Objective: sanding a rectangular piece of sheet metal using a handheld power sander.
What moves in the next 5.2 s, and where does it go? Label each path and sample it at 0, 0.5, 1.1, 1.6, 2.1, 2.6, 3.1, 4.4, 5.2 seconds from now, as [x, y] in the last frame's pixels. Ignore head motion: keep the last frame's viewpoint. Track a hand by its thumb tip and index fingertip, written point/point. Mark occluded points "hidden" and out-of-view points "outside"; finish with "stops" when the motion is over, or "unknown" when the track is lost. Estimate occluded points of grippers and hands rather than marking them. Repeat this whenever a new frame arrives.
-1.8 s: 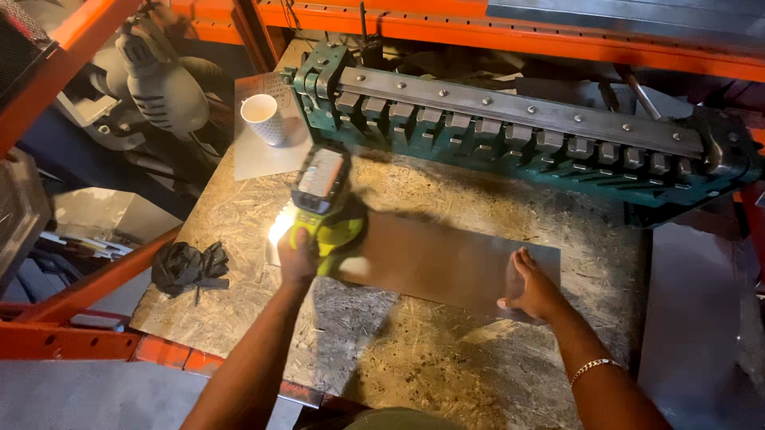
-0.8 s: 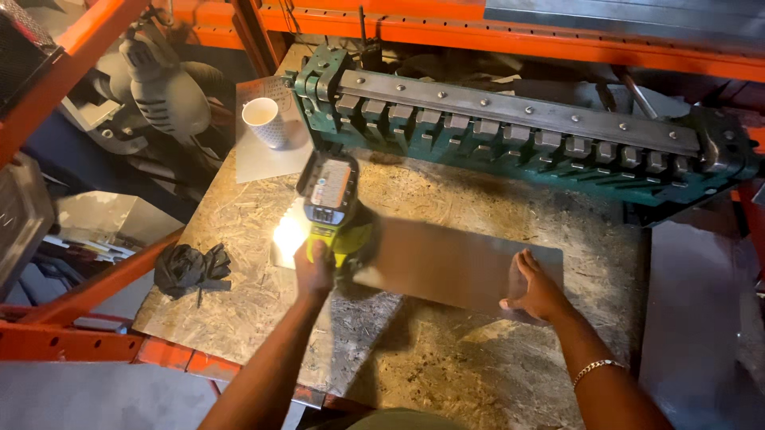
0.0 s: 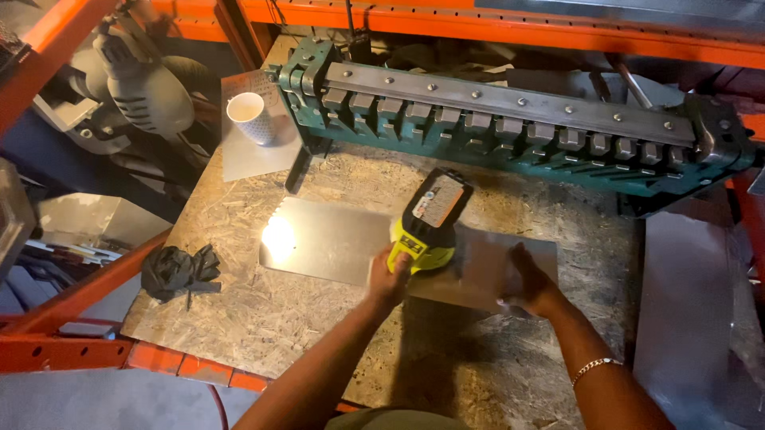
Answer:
yellow-green cordless power sander: [427, 231] [474, 241] [497, 252] [509, 261] [454, 244] [480, 242] [551, 245] [450, 238] [468, 244]
left hand: [415, 252]/[415, 262] [472, 278]/[466, 277] [332, 247]/[313, 227] [336, 263]/[314, 238] [343, 262]/[317, 234] stops
right hand: [500, 299]/[514, 246] [523, 247]/[504, 254] [498, 273]/[490, 287] [507, 286]/[497, 304] [451, 269]/[448, 290] [495, 266]/[493, 277] [563, 259]/[550, 274] [447, 258]/[439, 281] [481, 266]/[471, 287]

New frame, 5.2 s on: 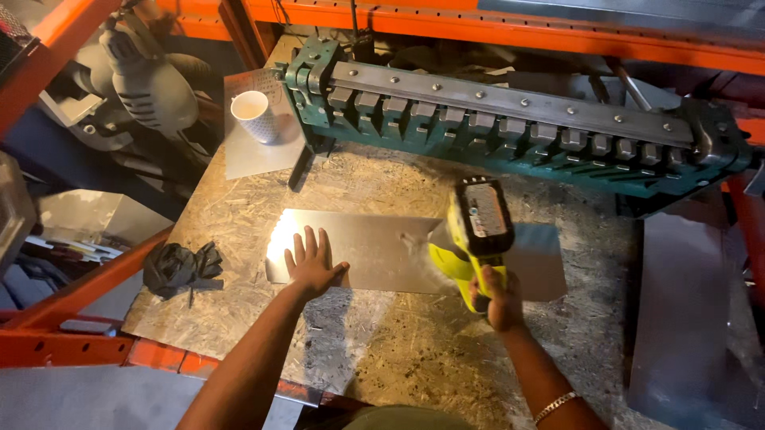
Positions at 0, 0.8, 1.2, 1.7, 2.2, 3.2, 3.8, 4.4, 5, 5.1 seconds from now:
yellow-green cordless power sander: [473, 242] [564, 249] [544, 260] [481, 241] [433, 245] [574, 257] [552, 269] [467, 253] [422, 258] [431, 259]
right hand: [486, 264]/[476, 285] [585, 261]/[564, 279] [554, 280]/[536, 298] [488, 254]/[479, 280] [448, 270]/[455, 278] [586, 278]/[564, 294] [565, 295]/[545, 309] [473, 271]/[464, 292] [434, 283]/[437, 294] [455, 280]/[445, 283]

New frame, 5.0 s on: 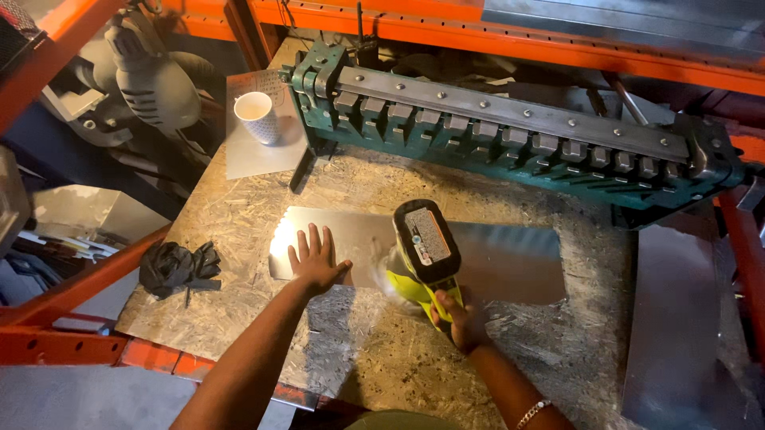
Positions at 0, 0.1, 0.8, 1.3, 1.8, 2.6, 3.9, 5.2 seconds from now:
yellow-green cordless power sander: [422, 262] [431, 262] [547, 268] [575, 270] [515, 264] [440, 262] [564, 248] [423, 228]
right hand: [434, 286]/[436, 298] [455, 284]/[444, 287] [560, 288]/[538, 301] [587, 295]/[564, 310] [520, 292]/[506, 308] [453, 294]/[455, 299] [577, 260]/[558, 277] [429, 238]/[429, 254]

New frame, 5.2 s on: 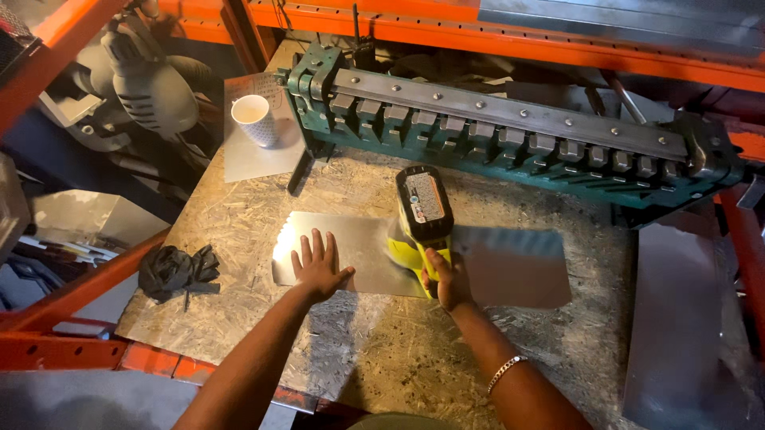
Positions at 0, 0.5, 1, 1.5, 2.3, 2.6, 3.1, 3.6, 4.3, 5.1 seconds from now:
yellow-green cordless power sander: [421, 231] [486, 248] [573, 259] [572, 260] [473, 239] [433, 239] [423, 247] [425, 250] [439, 242] [424, 253]
right hand: [426, 240]/[427, 256] [495, 263]/[484, 288] [582, 273]/[571, 285] [580, 276]/[557, 292] [474, 253]/[463, 277] [435, 257]/[440, 270] [427, 274]/[433, 281] [431, 275]/[436, 282] [441, 259]/[428, 275] [439, 267]/[435, 295]

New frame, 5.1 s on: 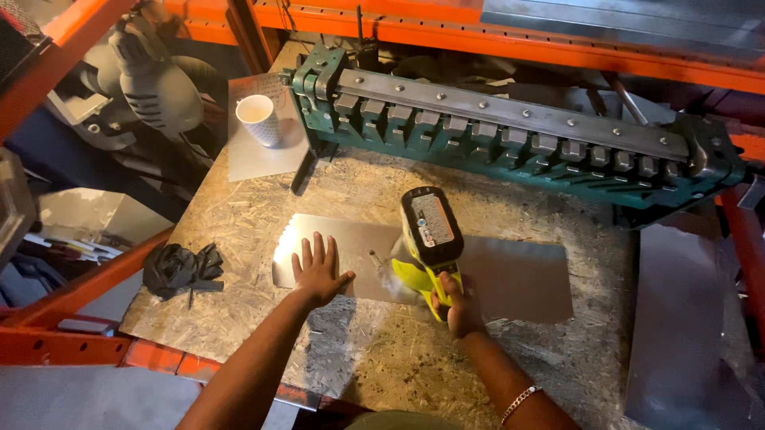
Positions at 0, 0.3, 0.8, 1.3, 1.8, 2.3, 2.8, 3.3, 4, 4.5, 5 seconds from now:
yellow-green cordless power sander: [428, 251] [448, 252] [518, 255] [574, 259] [543, 250] [482, 243] [435, 251] [475, 252] [433, 251] [447, 255] [534, 262]
right hand: [443, 265]/[438, 292] [465, 267]/[455, 295] [534, 274]/[514, 290] [588, 276]/[561, 291] [554, 269]/[531, 286] [491, 262]/[476, 282] [450, 267]/[445, 291] [486, 271]/[472, 291] [443, 275]/[438, 296] [461, 278]/[461, 289] [543, 281]/[526, 295]

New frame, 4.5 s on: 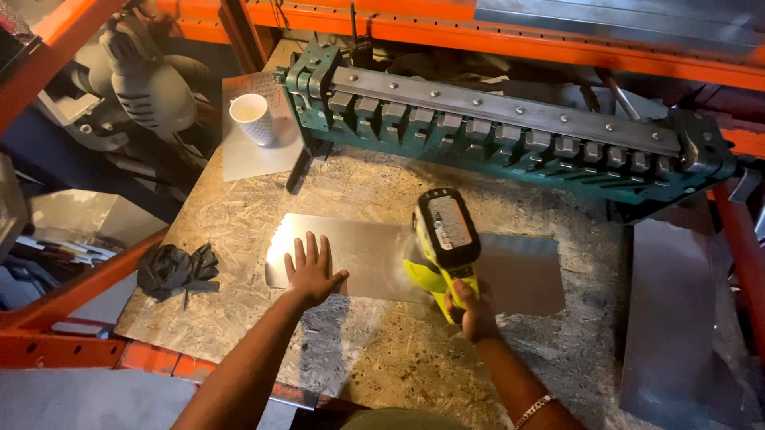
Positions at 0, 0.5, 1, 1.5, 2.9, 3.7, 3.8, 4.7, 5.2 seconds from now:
yellow-green cordless power sander: [442, 252] [529, 257] [578, 261] [522, 247] [492, 253] [558, 243] [542, 241] [428, 240] [475, 243]
right hand: [456, 274]/[457, 286] [538, 276]/[521, 291] [578, 277]/[557, 290] [527, 259]/[512, 276] [504, 278]/[493, 292] [562, 256]/[544, 270] [545, 254]/[536, 266] [439, 261]/[438, 284] [483, 263]/[475, 281]

